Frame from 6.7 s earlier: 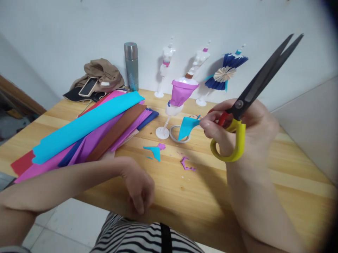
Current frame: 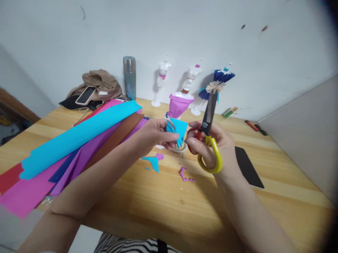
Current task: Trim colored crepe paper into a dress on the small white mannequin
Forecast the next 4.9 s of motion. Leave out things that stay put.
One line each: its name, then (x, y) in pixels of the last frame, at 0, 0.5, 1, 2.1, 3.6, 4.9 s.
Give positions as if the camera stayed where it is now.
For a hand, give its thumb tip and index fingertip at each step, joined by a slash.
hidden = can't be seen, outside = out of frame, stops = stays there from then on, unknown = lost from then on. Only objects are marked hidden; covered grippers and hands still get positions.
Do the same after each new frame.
scissors with yellow and red handles: hidden (187, 142) (182, 144) (176, 144) stops
small light blue crepe paper piece: (178, 131) (168, 111) (173, 116) (170, 118) (172, 122) (170, 119)
left hand: (185, 140)/(178, 139) (181, 117)/(166, 123) (178, 123)/(170, 129) (171, 127)/(168, 127) (167, 130)/(170, 110) (165, 127)/(162, 103)

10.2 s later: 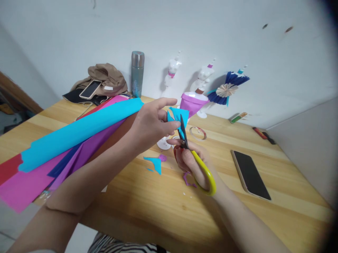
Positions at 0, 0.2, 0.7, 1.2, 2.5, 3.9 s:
left hand: (175, 125)/(179, 105) (175, 125)/(179, 105) (176, 124)/(179, 105) (181, 118)/(180, 105) stops

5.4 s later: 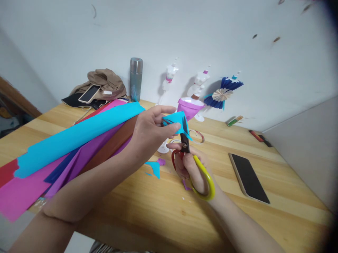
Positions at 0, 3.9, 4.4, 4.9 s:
left hand: (180, 126)/(176, 113) (183, 130)/(178, 138) (195, 124)/(179, 136) (184, 130)/(179, 136)

